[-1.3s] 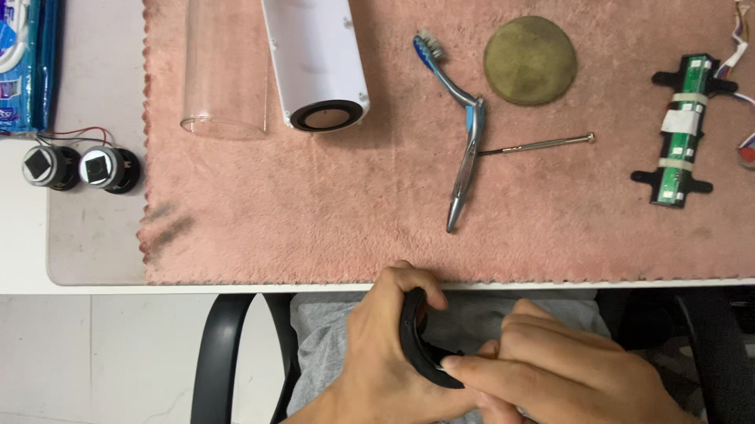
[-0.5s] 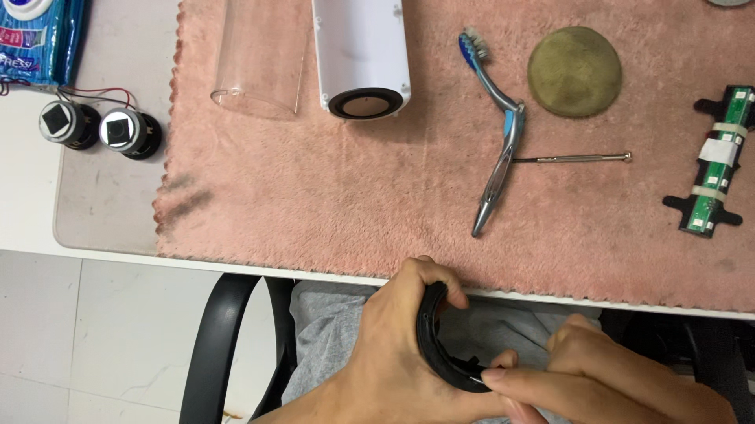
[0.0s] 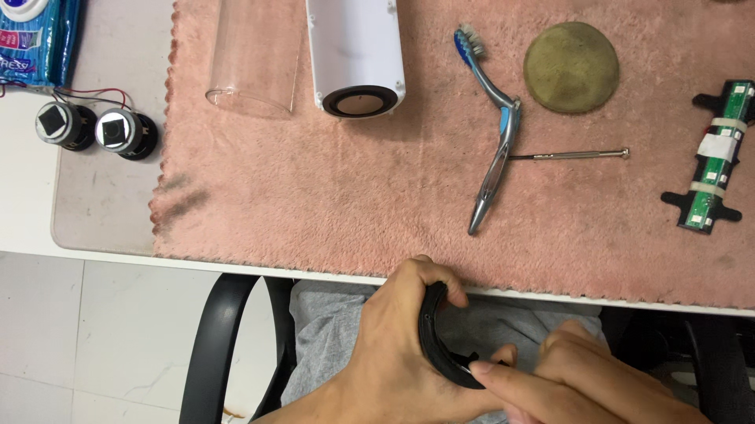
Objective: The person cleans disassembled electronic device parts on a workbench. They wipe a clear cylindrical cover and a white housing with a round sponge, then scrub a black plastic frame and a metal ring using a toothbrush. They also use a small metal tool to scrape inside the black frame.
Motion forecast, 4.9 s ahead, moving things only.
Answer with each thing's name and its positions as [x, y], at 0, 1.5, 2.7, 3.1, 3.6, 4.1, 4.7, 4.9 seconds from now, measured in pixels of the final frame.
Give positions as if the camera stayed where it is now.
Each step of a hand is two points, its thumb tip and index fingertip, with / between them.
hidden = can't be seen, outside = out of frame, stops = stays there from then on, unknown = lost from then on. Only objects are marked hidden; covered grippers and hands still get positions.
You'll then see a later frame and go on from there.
black plastic speaker frame: [438, 343] [368, 250] [385, 253] [392, 263] [410, 269] [400, 256] [405, 260] [407, 262]
small metal screwdriver: [467, 370] [627, 215] [444, 286] [432, 284] [443, 289] [441, 277] [431, 284] [435, 283]
left hand: [516, 360]/[456, 310] [484, 244]/[342, 175] [485, 248]/[384, 192] [479, 246]/[371, 230] [483, 249]/[383, 233] [484, 238]/[369, 228] [481, 244]/[373, 228] [484, 244]/[374, 232]
right hand: [510, 396]/[471, 367] [633, 251]/[599, 220] [481, 294]/[459, 278] [470, 296]/[448, 287] [491, 294]/[466, 289] [482, 278]/[465, 275] [468, 298]/[452, 284] [473, 290]/[456, 283]

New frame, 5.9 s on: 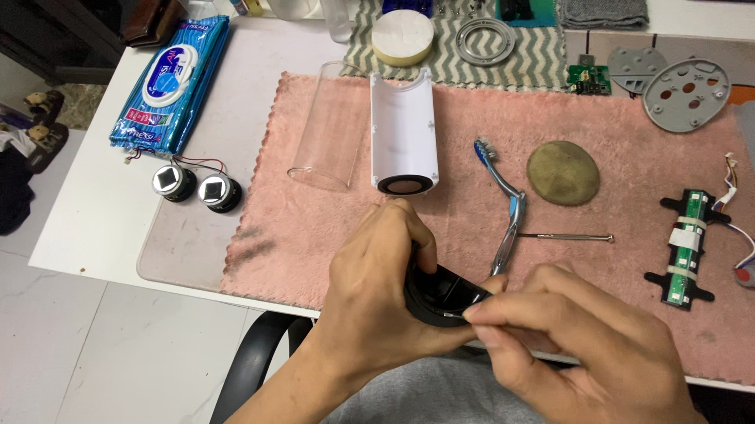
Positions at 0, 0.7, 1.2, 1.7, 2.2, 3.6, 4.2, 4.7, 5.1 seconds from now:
black plastic speaker frame: [441, 294] [446, 296] [442, 293] [437, 288] [448, 295] [449, 298] [455, 296] [457, 291] [463, 293]
left hand: [502, 299]/[421, 275] [505, 295]/[426, 274] [502, 292]/[422, 273] [495, 282]/[413, 267] [504, 292]/[424, 274] [502, 286]/[427, 276] [504, 283]/[430, 276] [510, 276]/[433, 271] [512, 281]/[440, 277]
right hand: [482, 335]/[474, 319] [487, 326]/[474, 313] [475, 331]/[465, 312] [485, 323]/[476, 306] [487, 326]/[471, 314] [486, 329]/[480, 317] [485, 330]/[468, 314] [483, 310]/[473, 313] [480, 317]/[467, 316]

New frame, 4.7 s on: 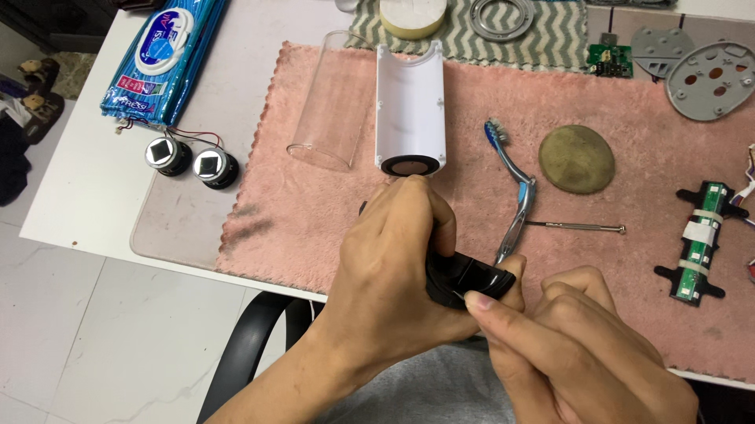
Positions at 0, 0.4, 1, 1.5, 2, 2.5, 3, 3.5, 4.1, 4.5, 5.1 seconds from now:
black plastic speaker frame: [461, 279] [467, 281] [463, 281] [464, 281] [466, 281] [464, 281] [452, 273] [445, 274] [321, 185] [343, 215] [413, 220]
small metal screwdriver: [460, 296] [462, 298] [464, 301] [455, 296] [456, 295] [461, 298] [448, 290] [440, 283] [582, 217] [609, 135] [609, 115]
left hand: [519, 265]/[436, 257] [520, 270]/[444, 264] [514, 267]/[439, 259] [515, 270]/[440, 260] [519, 273]/[440, 263] [519, 268]/[437, 263] [509, 261]/[425, 260] [501, 265]/[425, 251] [294, 177]/[255, 112] [255, 123]/[381, 137] [392, 167]/[391, 137]
right hand: [487, 299]/[477, 302] [483, 307]/[470, 305] [497, 309]/[479, 304] [490, 300]/[474, 300] [487, 311]/[472, 301] [491, 311]/[471, 306] [477, 308]/[459, 301] [465, 305]/[454, 285] [581, 225]/[568, 208] [613, 154]/[608, 141] [458, 319]/[456, 207]

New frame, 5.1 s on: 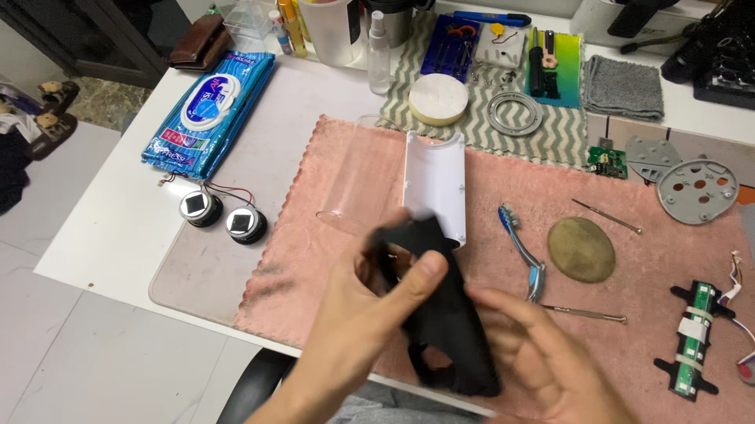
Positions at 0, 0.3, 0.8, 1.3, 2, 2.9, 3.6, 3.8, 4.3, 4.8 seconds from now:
black plastic speaker frame: [439, 306] [458, 328] [503, 279] [445, 162] [397, 170] stops
gray ring: [514, 113] [514, 113] [514, 113] [514, 113] [514, 113] [521, 134] [486, 270] [483, 272] [498, 296] [504, 303]
blue and gray toothbrush: [536, 277] [536, 277] [536, 277] [536, 277] [536, 277] [536, 277] [536, 277] [570, 258] [657, 330] [623, 316]
left hand: [428, 261]/[419, 222] [401, 254]/[440, 228] [466, 338]/[442, 252] [421, 292]/[396, 236] [433, 281]/[390, 237] [487, 298]/[476, 234] [453, 237]/[509, 232] [453, 238]/[509, 235] [475, 259]/[534, 282] [485, 263]/[546, 311]
right hand: [478, 410]/[476, 294] [504, 344]/[493, 269] [555, 309]/[534, 249] [434, 156]/[449, 176] [538, 144]/[524, 154] [506, 163]/[542, 128] [541, 292]/[530, 258] [597, 289]/[568, 261] [600, 319]/[634, 304] [566, 297]/[574, 294]

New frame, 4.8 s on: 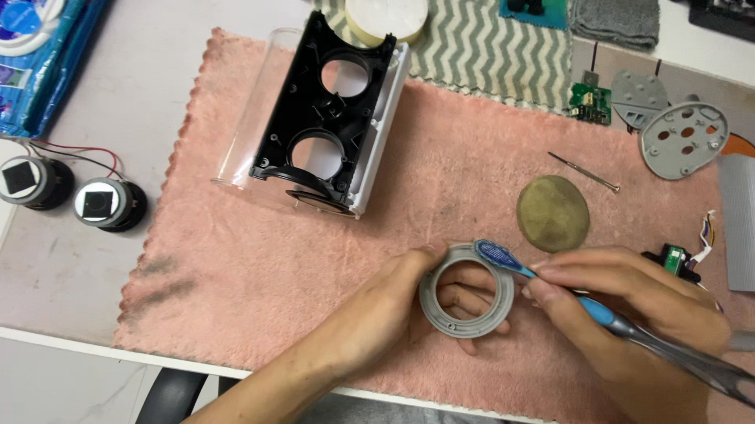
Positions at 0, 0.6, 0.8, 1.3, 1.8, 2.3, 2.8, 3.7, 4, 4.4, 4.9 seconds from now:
gray ring: [466, 291] [465, 282] [466, 285] [466, 301] [463, 304] [464, 302] [466, 300] [461, 306] stops
blue and gray toothbrush: [613, 320] [602, 383] [606, 360] [582, 337] [504, 292] [593, 335] [507, 281] [581, 340] [596, 312] [590, 311] [589, 311]
left hand: [445, 245]/[514, 299] [440, 245]/[501, 264] [436, 245]/[502, 268] [452, 246]/[507, 296] [455, 243]/[494, 331] [452, 241]/[490, 333] [455, 237]/[489, 327] [456, 231]/[487, 330] stops
right hand: [538, 282]/[549, 280] [526, 353]/[527, 357] [547, 324]/[535, 265] [533, 314]/[541, 301] [557, 416]/[509, 324] [573, 344]/[546, 312] [561, 366]/[528, 319] [561, 343]/[537, 325] [558, 292]/[565, 282] [557, 289]/[554, 281] [554, 288]/[547, 283]

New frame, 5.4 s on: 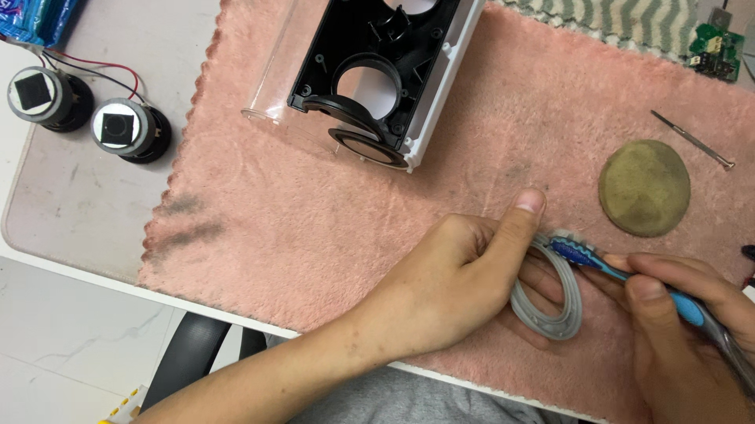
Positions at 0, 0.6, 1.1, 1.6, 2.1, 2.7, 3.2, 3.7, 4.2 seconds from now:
gray ring: [546, 290] [540, 299] [538, 307] [543, 291] [525, 292] [521, 280] [540, 295] [664, 329] [621, 296]
blue and gray toothbrush: [683, 306] [683, 304] [693, 321] outside [692, 356] [679, 368] [717, 402] [754, 382] outside
left hand: [542, 200]/[567, 310] [545, 215]/[557, 324] [549, 231]/[553, 326] [527, 222]/[584, 252] [509, 232]/[577, 251] [505, 227]/[566, 242] [519, 238]/[570, 250] [682, 298]/[635, 260] [621, 301]/[590, 223]
right hand: [641, 278]/[636, 269] [631, 279]/[617, 276] [614, 293]/[603, 294] [695, 312]/[694, 299] [599, 297]/[604, 291] [600, 300]/[593, 299] [617, 331]/[604, 325] [654, 337]/[638, 328] [655, 354]/[645, 347]

